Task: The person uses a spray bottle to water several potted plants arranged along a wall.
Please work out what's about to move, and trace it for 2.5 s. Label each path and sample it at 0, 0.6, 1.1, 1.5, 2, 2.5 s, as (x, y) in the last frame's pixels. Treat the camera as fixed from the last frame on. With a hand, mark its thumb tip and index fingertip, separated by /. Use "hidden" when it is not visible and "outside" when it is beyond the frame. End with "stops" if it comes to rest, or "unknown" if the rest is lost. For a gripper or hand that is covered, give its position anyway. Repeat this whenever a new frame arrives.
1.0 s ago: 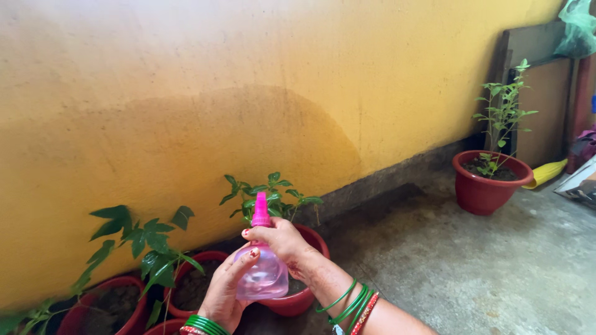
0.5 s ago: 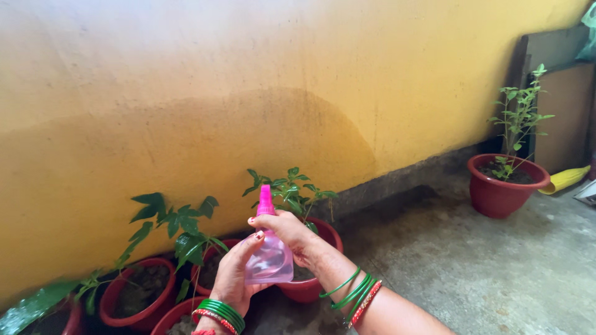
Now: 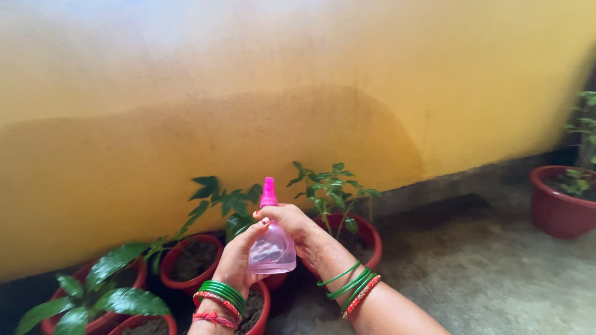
pink spray bottle: (271, 236) (207, 259) (208, 261) (225, 245) (196, 252) (189, 245)
left hand: (261, 224)/(271, 227) (190, 245)/(206, 245) (192, 246)/(210, 247) (211, 234)/(224, 235) (180, 245)/(191, 242) (171, 237)/(186, 236)
right hand: (258, 213)/(258, 217) (189, 237)/(188, 240) (196, 238)/(196, 239) (209, 224)/(213, 222) (179, 232)/(179, 232) (175, 226)/(174, 224)

